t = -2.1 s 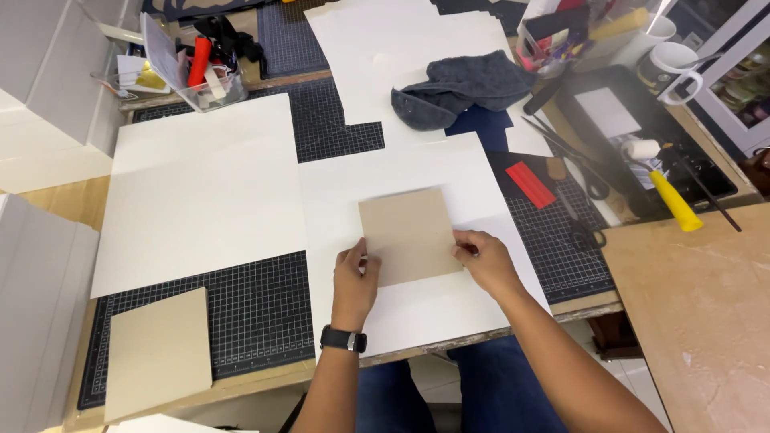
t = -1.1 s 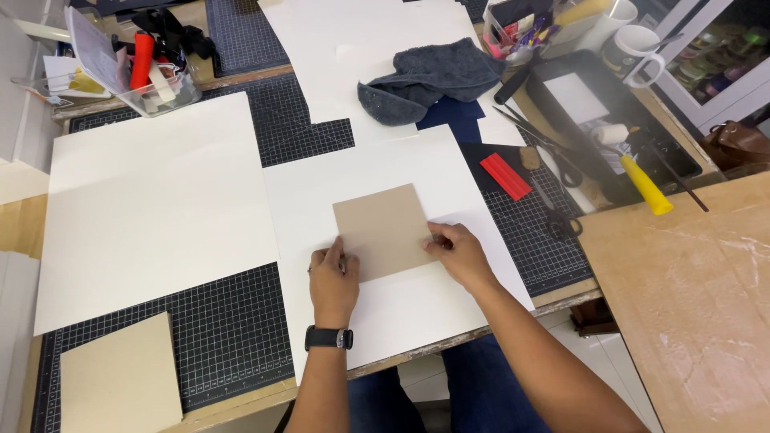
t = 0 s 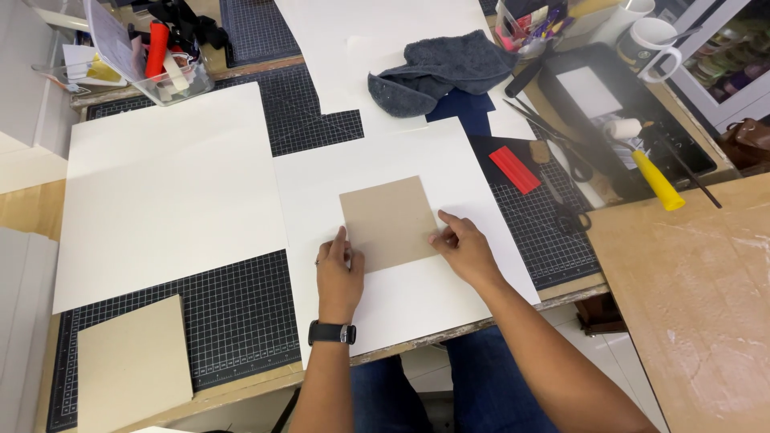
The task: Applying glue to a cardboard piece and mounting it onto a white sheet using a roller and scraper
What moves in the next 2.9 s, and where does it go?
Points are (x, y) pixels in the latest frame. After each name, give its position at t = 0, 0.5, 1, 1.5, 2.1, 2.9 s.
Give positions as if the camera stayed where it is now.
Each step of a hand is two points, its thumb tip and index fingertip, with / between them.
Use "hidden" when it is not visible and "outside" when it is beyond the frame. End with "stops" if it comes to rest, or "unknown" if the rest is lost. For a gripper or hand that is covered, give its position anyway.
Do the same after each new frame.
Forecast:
left hand: (353, 253)/(342, 230) (364, 276)/(343, 241) (356, 256)/(342, 230) (354, 249)/(338, 222) (346, 217)/(339, 199) (376, 239)/(366, 212)
right hand: (433, 239)/(441, 217) (435, 243)/(439, 221) (440, 215)/(441, 199) (434, 209)/(431, 197) (422, 199)/(420, 178) (415, 220)/(415, 200)

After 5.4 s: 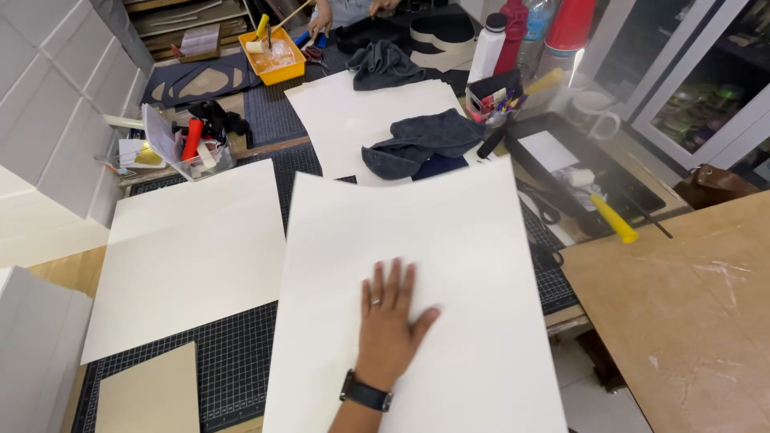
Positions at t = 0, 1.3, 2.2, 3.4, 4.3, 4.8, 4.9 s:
large white paper sheet: (411, 310) (391, 308) (387, 302) stops
red plastic scraper: hidden (460, 248) (400, 311) (353, 263) (472, 309) (414, 246) (413, 238)
left hand: (437, 313)/(413, 267) (400, 300)/(381, 272) (366, 316)/(348, 286) (327, 320)/(314, 297) (338, 319)/(318, 298) (391, 299)/(376, 275) (391, 299)/(376, 275)

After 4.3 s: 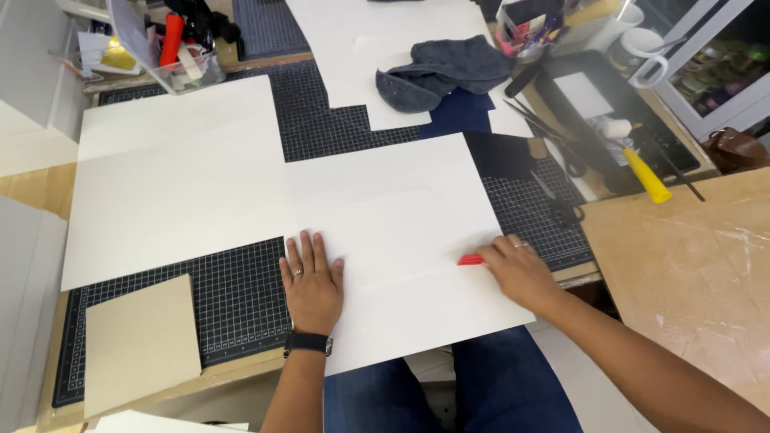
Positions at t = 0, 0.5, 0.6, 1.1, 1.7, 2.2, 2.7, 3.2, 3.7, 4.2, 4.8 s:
red plastic scraper: (480, 257) (424, 188) (423, 179) (457, 260) (434, 171) (424, 209) (396, 193) (369, 211) (356, 204) (352, 204) (422, 235)
left hand: (342, 258)/(320, 236) (399, 242)/(383, 216) (400, 242)/(384, 216) (410, 223)/(390, 199) (406, 227)/(388, 202) (383, 235)/(364, 210) (344, 237)/(328, 213) (338, 239)/(323, 215) (331, 251)/(317, 225) (328, 253)/(314, 225) (403, 256)/(388, 225)
right hand: (483, 265)/(478, 258) (432, 198)/(427, 196) (430, 186)/(427, 182) (452, 258)/(465, 270) (434, 181)/(439, 172) (427, 215)/(424, 212) (400, 196)/(396, 189) (373, 223)/(368, 213) (365, 215)/(354, 211) (371, 214)/(349, 202) (447, 243)/(417, 232)

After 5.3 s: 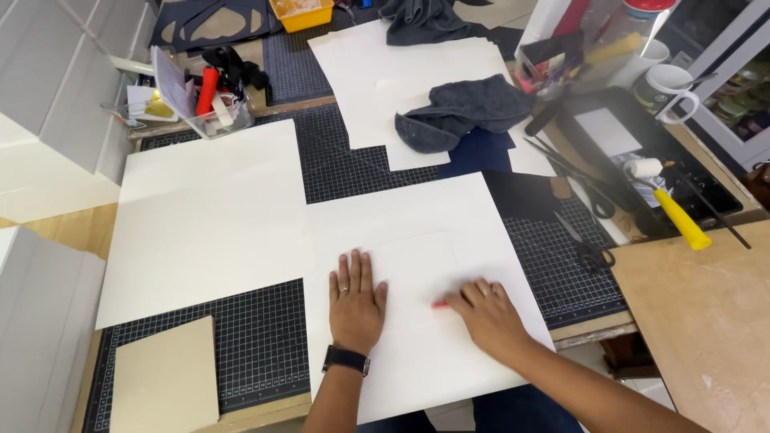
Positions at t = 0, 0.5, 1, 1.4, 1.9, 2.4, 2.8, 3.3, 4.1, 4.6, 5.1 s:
red plastic scraper: (449, 302) (438, 240) (429, 237) (416, 300) (397, 301) (381, 275) (418, 237) (378, 254) (449, 237) (550, 321) (555, 308)
left hand: (386, 283)/(366, 255) (387, 287)/(370, 255) (388, 299)/(374, 267) (373, 294)/(357, 264) (350, 297)/(336, 269) (349, 297)/(336, 268) (349, 298)/(335, 270) (345, 298)/(337, 269) (413, 314)/(405, 280) (390, 406)/(373, 333) (386, 423)/(408, 389)
right hand: (466, 304)/(445, 298) (461, 252)/(437, 239) (450, 251)/(427, 237) (440, 298)/(411, 291) (403, 298)/(397, 296) (392, 274)/(383, 270) (428, 249)/(419, 239) (388, 266)/(378, 261) (468, 244)/(449, 232) (544, 309)/(541, 313) (551, 302)/(545, 296)

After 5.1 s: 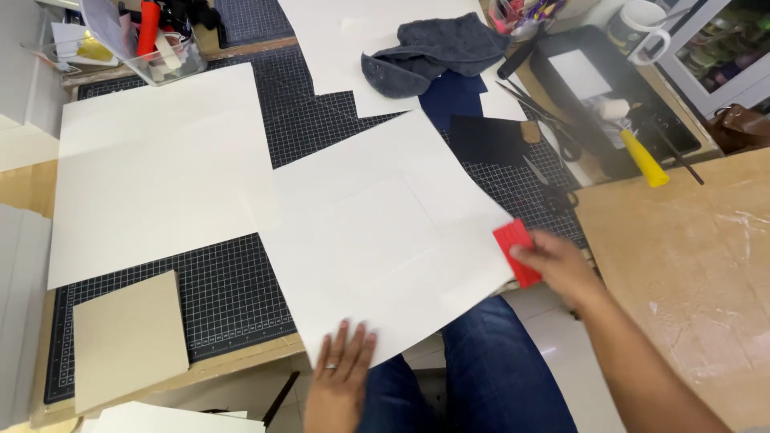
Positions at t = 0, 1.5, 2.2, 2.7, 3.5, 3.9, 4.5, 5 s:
red plastic scraper: (520, 253) (391, 258) (399, 189) (405, 236) (447, 187) (426, 181) (360, 196) (338, 207)
left hand: (357, 367)/(377, 333) (364, 275)/(329, 245) (363, 275)/(330, 244) (383, 282)/(354, 249) stops
right hand: (516, 247)/(511, 243) (397, 268)/(402, 268) (406, 196)/(404, 188) (417, 246)/(414, 242) (457, 204)/(453, 189) (434, 199)/(428, 185) (376, 204)/(374, 190) (355, 216)/(344, 199)

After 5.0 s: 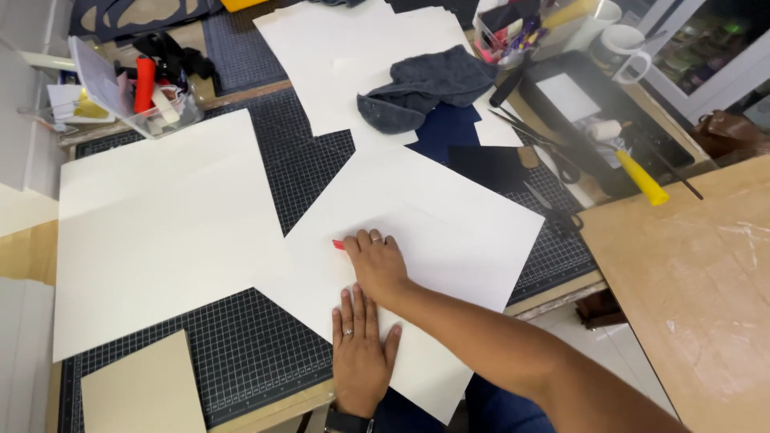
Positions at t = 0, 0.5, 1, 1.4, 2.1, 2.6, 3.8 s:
large white paper sheet: (401, 265) (401, 265) (401, 265) (401, 265) (401, 265) (401, 265) outside
red plastic scraper: (345, 245) (365, 250) (427, 214) (425, 237) (404, 291) (537, 186) hidden
left hand: (399, 329)/(368, 294) (399, 329)/(369, 293) (396, 328)/(365, 294) (396, 328)/(366, 293) (397, 328)/(368, 292) (400, 345)/(375, 308) outside
right hand: (363, 253)/(351, 237) (381, 255)/(366, 239) (429, 231)/(421, 215) (435, 247)/(423, 231) (413, 299)/(401, 278) (531, 197)/(537, 177) (447, 332)/(439, 297)

